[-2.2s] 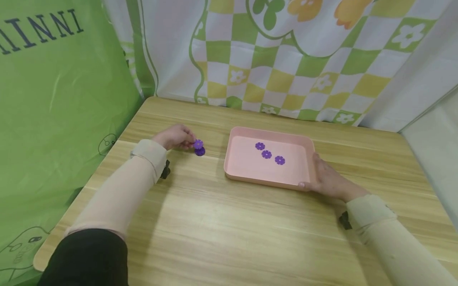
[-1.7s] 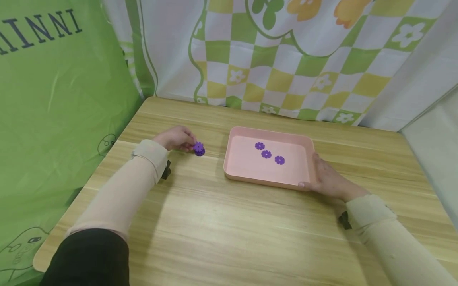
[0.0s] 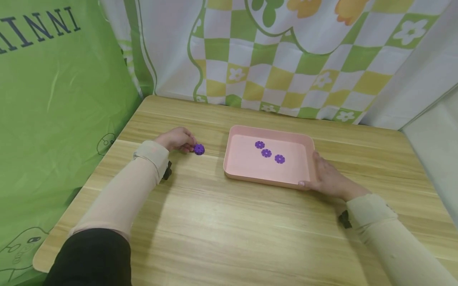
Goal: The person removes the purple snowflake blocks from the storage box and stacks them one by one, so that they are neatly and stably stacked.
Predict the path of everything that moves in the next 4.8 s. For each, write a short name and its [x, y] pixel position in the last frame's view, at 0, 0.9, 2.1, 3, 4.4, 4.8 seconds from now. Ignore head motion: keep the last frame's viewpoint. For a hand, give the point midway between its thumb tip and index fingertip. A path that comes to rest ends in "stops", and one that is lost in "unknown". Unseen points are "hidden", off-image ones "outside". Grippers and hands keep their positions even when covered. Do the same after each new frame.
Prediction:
left hand: [199, 144] [200, 136] [243, 122] [266, 137] [259, 148] [259, 147]

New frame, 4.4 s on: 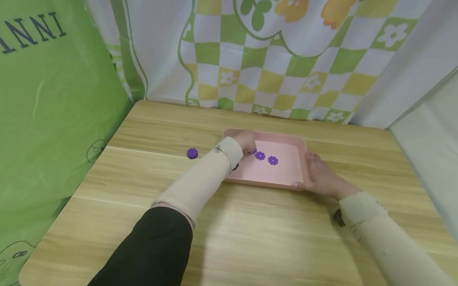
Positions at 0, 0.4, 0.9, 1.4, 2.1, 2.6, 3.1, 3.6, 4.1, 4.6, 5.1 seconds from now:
purple snowflake block: [253, 150] [253, 151] [252, 150] [256, 145] [231, 137] [216, 133] [202, 134] [192, 138] [190, 144] [190, 148] [190, 149]
left hand: [252, 150] [252, 149] [253, 147] [255, 141] [232, 134] [217, 131] [203, 131] [193, 135] [191, 141] [191, 145] [191, 146]

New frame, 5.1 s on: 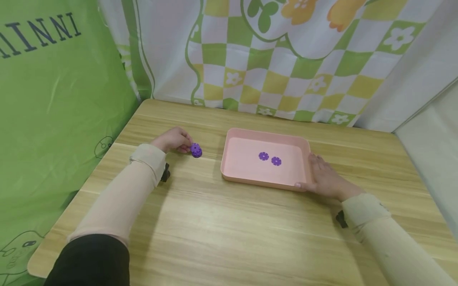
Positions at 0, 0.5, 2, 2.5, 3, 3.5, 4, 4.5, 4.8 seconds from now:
left hand: [196, 145] [195, 147] [196, 142] [207, 134] [220, 130] [233, 130] [249, 130] [264, 136] [270, 144]

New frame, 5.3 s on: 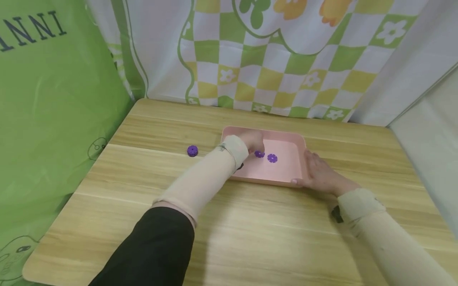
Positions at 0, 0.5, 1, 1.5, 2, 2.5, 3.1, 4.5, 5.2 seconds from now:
purple snowflake block: [259, 154] [258, 151] [257, 148] [255, 145] [244, 138] [232, 134] [217, 133] [192, 146] [191, 148]
left hand: [260, 149] [261, 150] [255, 146] [258, 144] [245, 136] [232, 131] [218, 130] [193, 143] [192, 144]

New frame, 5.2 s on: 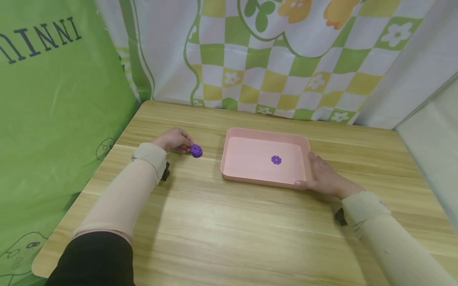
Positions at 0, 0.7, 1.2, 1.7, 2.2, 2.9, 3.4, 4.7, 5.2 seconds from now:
left hand: [196, 145] [198, 145] [198, 145] [197, 140] [212, 122] [229, 123] [254, 125] [279, 157] [279, 159]

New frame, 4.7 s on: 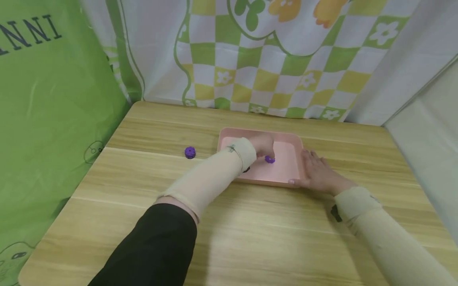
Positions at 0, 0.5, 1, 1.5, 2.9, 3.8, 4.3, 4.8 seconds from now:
purple snowflake block: [270, 159] [268, 158] [267, 158] [258, 143] [210, 128] [191, 134] [190, 142] [188, 145]
left hand: [272, 156] [272, 158] [270, 156] [259, 141] [211, 125] [192, 132] [190, 140] [189, 143]

